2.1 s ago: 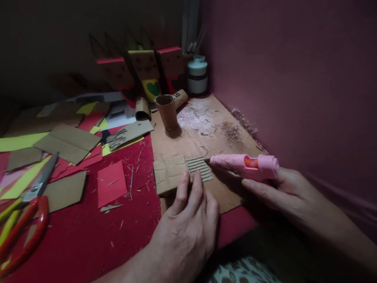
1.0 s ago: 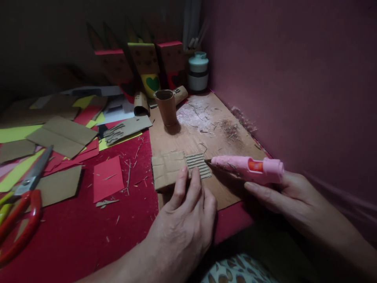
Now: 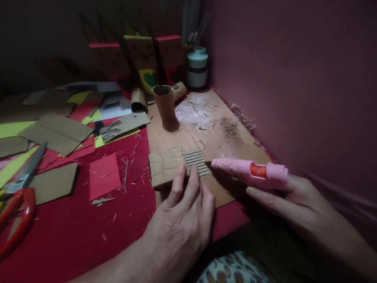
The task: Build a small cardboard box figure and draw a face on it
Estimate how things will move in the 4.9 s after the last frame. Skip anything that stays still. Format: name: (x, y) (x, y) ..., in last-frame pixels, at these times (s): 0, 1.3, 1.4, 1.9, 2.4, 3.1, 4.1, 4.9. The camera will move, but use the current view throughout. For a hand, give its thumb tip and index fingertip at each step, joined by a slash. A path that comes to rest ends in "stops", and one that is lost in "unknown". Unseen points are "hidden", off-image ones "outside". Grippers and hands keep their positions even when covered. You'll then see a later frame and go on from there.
pink hot glue gun: (252, 173) (260, 181) (260, 182) (262, 186) (264, 188) (272, 186) (292, 178) (261, 157)
small folded cardboard box: (176, 166) (175, 165) (176, 165) (175, 165) (175, 165) (175, 166) (190, 164) (183, 169)
left hand: (203, 207)/(205, 187) (202, 208)/(204, 186) (202, 207)/(204, 186) (205, 206)/(204, 186) (204, 205)/(205, 186) (203, 206)/(203, 187) (188, 183)/(186, 147) (174, 141)/(193, 139)
right hand: (244, 189)/(227, 158) (247, 200)/(232, 166) (249, 200)/(232, 166) (253, 201)/(230, 172) (253, 204)/(231, 175) (259, 200)/(238, 169) (283, 197)/(263, 159) (253, 172)/(234, 142)

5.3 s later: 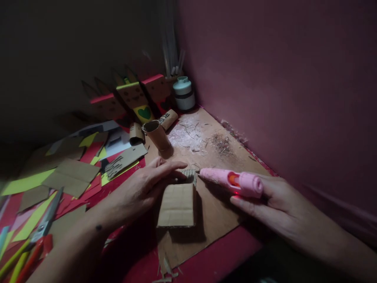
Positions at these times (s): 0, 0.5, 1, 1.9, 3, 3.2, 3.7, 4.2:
pink hot glue gun: (233, 182) (228, 176) (227, 175) (227, 174) (230, 181) (231, 183) (232, 186) (234, 188)
left hand: (169, 176)/(188, 167) (166, 178)/(187, 167) (171, 180)/(189, 171) (175, 182)/(188, 175) stops
right hand: (227, 198)/(211, 168) (223, 191)/(207, 166) (219, 188)/(206, 164) (221, 186)/(206, 163) (225, 195)/(209, 168) (226, 197)/(209, 169) (229, 202)/(210, 173) (230, 203)/(210, 178)

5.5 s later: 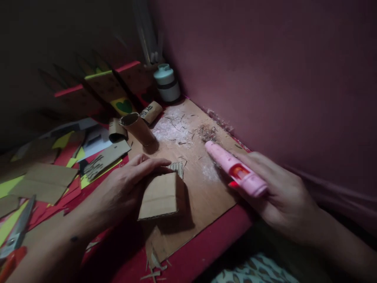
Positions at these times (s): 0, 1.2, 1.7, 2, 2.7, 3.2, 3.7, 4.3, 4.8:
small folded cardboard box: (163, 193) (152, 203) (153, 191) (153, 191) (156, 190) (156, 191) (157, 190) (158, 187) (125, 191)
left hand: (159, 175)/(172, 168) (147, 226)/(140, 172) (148, 204)/(145, 169) (154, 196)/(150, 168) (160, 193)/(158, 167) (159, 194)/(159, 165) (162, 192)/(160, 165) (163, 191)/(158, 165) (118, 202)/(114, 155)
right hand: (237, 181)/(224, 152) (183, 186)/(185, 150) (172, 164)/(163, 168) (172, 165)/(152, 160) (169, 178)/(151, 162) (166, 187)/(160, 161) (171, 182)/(155, 162) (186, 141)/(167, 139) (166, 149)/(160, 142)

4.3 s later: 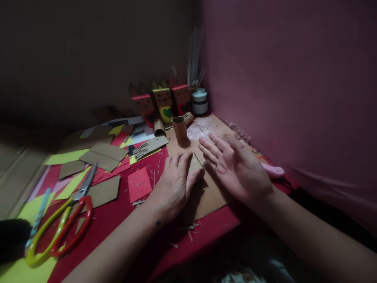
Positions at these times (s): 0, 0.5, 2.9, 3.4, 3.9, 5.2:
small folded cardboard box: (193, 167) (183, 157) (166, 147) (181, 154) (194, 162) (190, 160)
left hand: (198, 169)/(193, 154) (182, 161)/(178, 135) unknown
right hand: (229, 131)/(205, 135) (214, 135)/(203, 134) (169, 156)/(167, 138) (175, 174)/(179, 142) (195, 168)/(189, 160) (200, 168)/(202, 170)

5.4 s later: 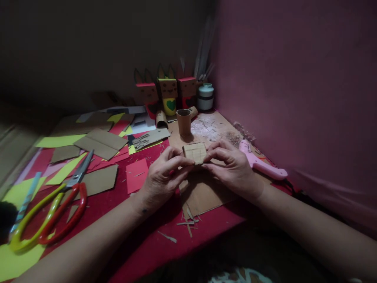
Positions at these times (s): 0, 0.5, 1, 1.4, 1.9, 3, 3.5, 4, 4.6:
left hand: (190, 166)/(196, 166) (190, 167)/(195, 167) (188, 167)/(195, 167) (191, 166)/(192, 165) (191, 165)/(191, 156) (188, 171)/(187, 169) (189, 170)/(186, 170) (189, 171)/(186, 161) (189, 170)/(187, 162)
right hand: (204, 163)/(205, 165) (204, 162)/(206, 164) (205, 160)/(204, 162) (204, 162)/(206, 162) (200, 166)/(200, 153) (197, 173)/(199, 167) (198, 173)/(202, 167) (197, 173)/(207, 157) (199, 173)/(204, 153)

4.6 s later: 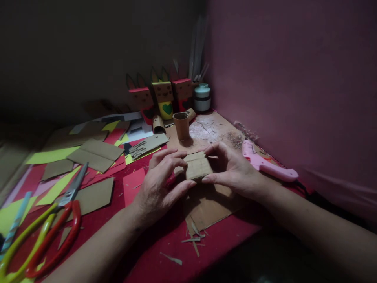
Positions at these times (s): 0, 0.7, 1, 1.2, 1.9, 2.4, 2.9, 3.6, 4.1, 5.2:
left hand: (191, 178)/(188, 170) (188, 178)/(188, 168) (189, 177)/(188, 168) (189, 178)/(187, 169) (189, 178)/(193, 176) (187, 179)/(195, 178) (189, 180)/(194, 175) (192, 182)/(183, 158) (192, 180)/(180, 157) (195, 182)/(184, 178)
right hand: (201, 181)/(206, 158) (201, 181)/(203, 158) (202, 181)/(201, 158) (203, 182)/(203, 160) (202, 179)/(206, 177) (202, 179)/(208, 178) (204, 179)/(212, 176) (202, 176)/(206, 159) unknown

